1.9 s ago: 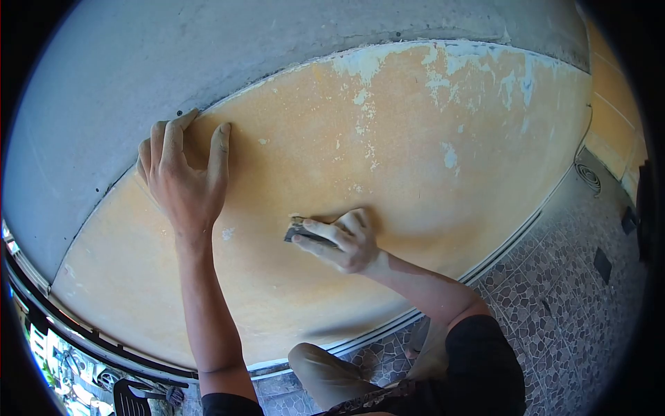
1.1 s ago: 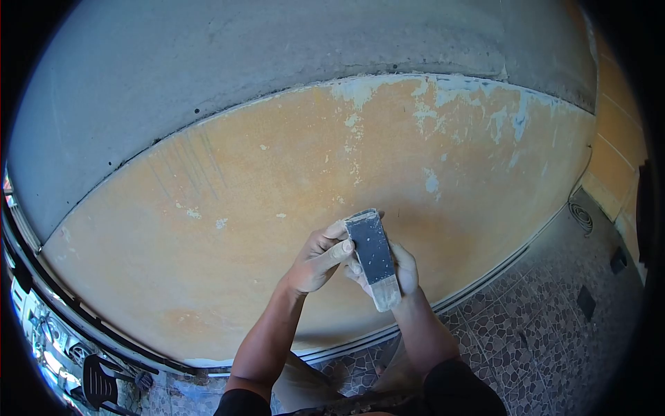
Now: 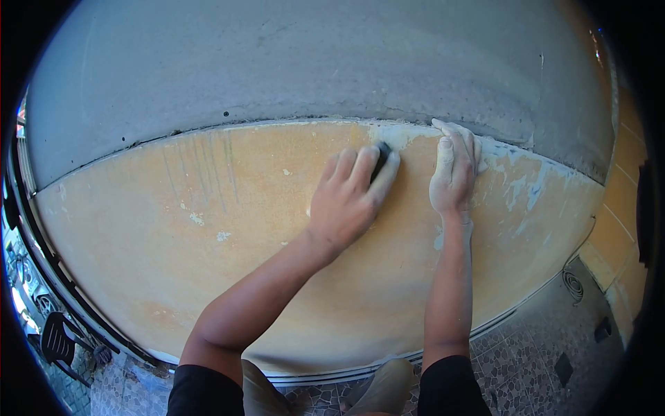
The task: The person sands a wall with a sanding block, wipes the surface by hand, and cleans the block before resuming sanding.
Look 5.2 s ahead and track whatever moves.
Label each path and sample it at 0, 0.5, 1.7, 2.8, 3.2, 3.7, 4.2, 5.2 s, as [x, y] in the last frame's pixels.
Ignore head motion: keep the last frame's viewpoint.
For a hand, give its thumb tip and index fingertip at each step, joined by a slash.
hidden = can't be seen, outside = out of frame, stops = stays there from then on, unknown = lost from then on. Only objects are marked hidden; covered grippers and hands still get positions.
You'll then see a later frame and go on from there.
sanding block wrapped in dark sandpaper: [366, 172] [374, 138] [366, 155] [355, 137] [304, 120] [261, 111] [336, 223] [299, 245]
left hand: [377, 168]/[389, 147] [384, 161]/[405, 128] [382, 185]/[403, 161] [379, 167]/[401, 145] [348, 159]/[366, 136] [316, 160]/[336, 129] [340, 223]/[364, 200] [306, 252]/[325, 236]
right hand: [439, 139]/[437, 122] [453, 140]/[462, 115] [458, 141]/[461, 117] [476, 148]/[464, 119] [474, 149]/[465, 119] [470, 145]/[463, 119] [469, 147]/[462, 120] [465, 145]/[456, 122]

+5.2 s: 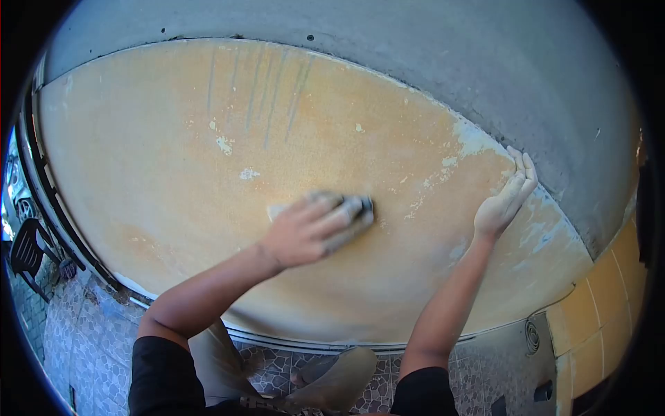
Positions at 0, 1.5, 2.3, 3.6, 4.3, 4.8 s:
sanding block wrapped in dark sandpaper: [332, 210] [309, 119] [209, 115] [327, 279] [356, 266] [374, 254]
left hand: [337, 219]/[367, 210] [323, 140]/[341, 108] [243, 140]/[246, 108] [308, 265]/[318, 222] [349, 271]/[358, 226] [371, 249]/[380, 209]
right hand: [522, 177]/[519, 151] [516, 170]/[520, 153] [522, 174]/[523, 155] [312, 323]/[348, 283] [362, 290]/[371, 263] [349, 269]/[381, 250]

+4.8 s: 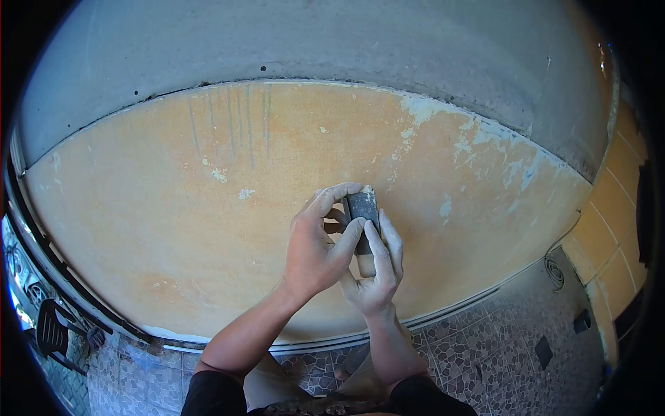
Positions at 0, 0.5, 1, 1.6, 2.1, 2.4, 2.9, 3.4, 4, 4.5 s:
sanding block wrapped in dark sandpaper: [364, 227] [369, 223] [405, 150] [387, 133] [394, 124] [394, 104] [391, 131] [386, 119] [389, 114] [383, 138]
left hand: [360, 224]/[358, 189] [354, 219]/[355, 183] [317, 103]/[309, 58] [300, 98]/[297, 69] [307, 99]/[301, 70] stops
right hand: [348, 246]/[368, 221] [356, 237]/[377, 214] [391, 166]/[404, 144] [382, 144]/[389, 119] [389, 140]/[394, 114] [387, 123]/[397, 99] [385, 139]/[392, 117] [378, 140]/[387, 116] [381, 136]/[390, 114] [377, 142]/[384, 121]

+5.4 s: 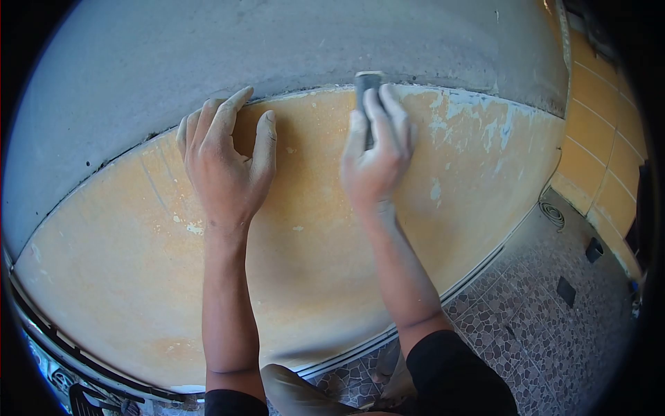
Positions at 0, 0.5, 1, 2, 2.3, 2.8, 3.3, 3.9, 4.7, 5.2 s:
sanding block wrapped in dark sandpaper: [369, 106] [350, 107] [427, 89] [342, 113] [382, 96] [320, 126] [384, 105] [361, 154] [380, 144] [374, 148]
left hand: [263, 119]/[249, 93] [265, 117]/[252, 94] [231, 128]/[213, 94] [227, 132]/[208, 109] [227, 136]/[208, 110] [226, 141]/[207, 112] [229, 140]/[208, 114] [228, 138]/[206, 115] [225, 139]/[202, 115] [226, 133]/[202, 117]
right hand: [361, 115]/[373, 94] [352, 119]/[359, 94] [394, 97]/[400, 79] [345, 126]/[345, 101] [384, 108]/[392, 85] [343, 131]/[343, 105] [372, 137]/[368, 118] [356, 160]/[364, 139] [368, 158]/[376, 137] [364, 159]/[374, 136]

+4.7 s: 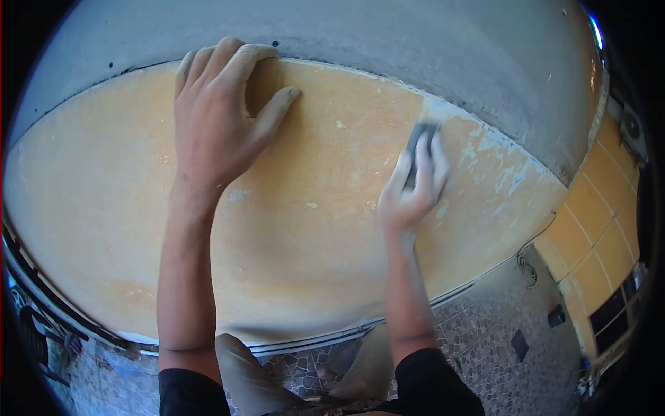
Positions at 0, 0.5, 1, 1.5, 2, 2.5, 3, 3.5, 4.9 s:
sanding block wrapped in dark sandpaper: [419, 151] [412, 153] [413, 151] [405, 142] [423, 168] [430, 159] [352, 210] [368, 179] [388, 178]
left hand: [281, 88]/[268, 54] [284, 82]/[268, 56] [288, 82]/[270, 56] [284, 85]/[272, 56] [284, 82]/[271, 54] [290, 74]/[271, 55] stops
right hand: [402, 160]/[417, 143] [399, 160]/[416, 142] [399, 162]/[415, 142] [387, 156]/[404, 138] [423, 167]/[438, 152] [443, 160]/[456, 144] [345, 211]/[353, 195] [358, 192]/[368, 174] [378, 185]/[393, 172]

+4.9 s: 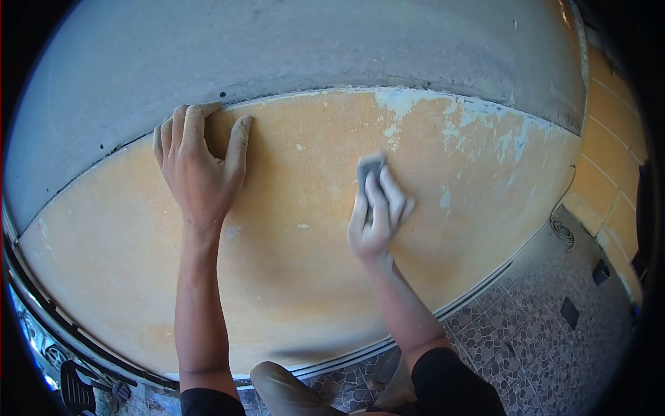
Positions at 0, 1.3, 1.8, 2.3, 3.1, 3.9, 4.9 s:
sanding block wrapped in dark sandpaper: [370, 182] [432, 171] [399, 91] [447, 103] [464, 165] [349, 351] [349, 350]
left hand: [240, 120]/[219, 109] [252, 137]/[221, 108] [251, 123]/[221, 110] [248, 120]/[219, 112] [244, 120]/[218, 109] [408, 208]/[415, 166] [420, 237]/[440, 203]
right hand: [362, 191]/[372, 175] [412, 179]/[421, 161] [396, 107]/[409, 80] [429, 118]/[438, 97] [427, 170]/[438, 152] [346, 361]/[352, 344] [343, 355]/[352, 340]

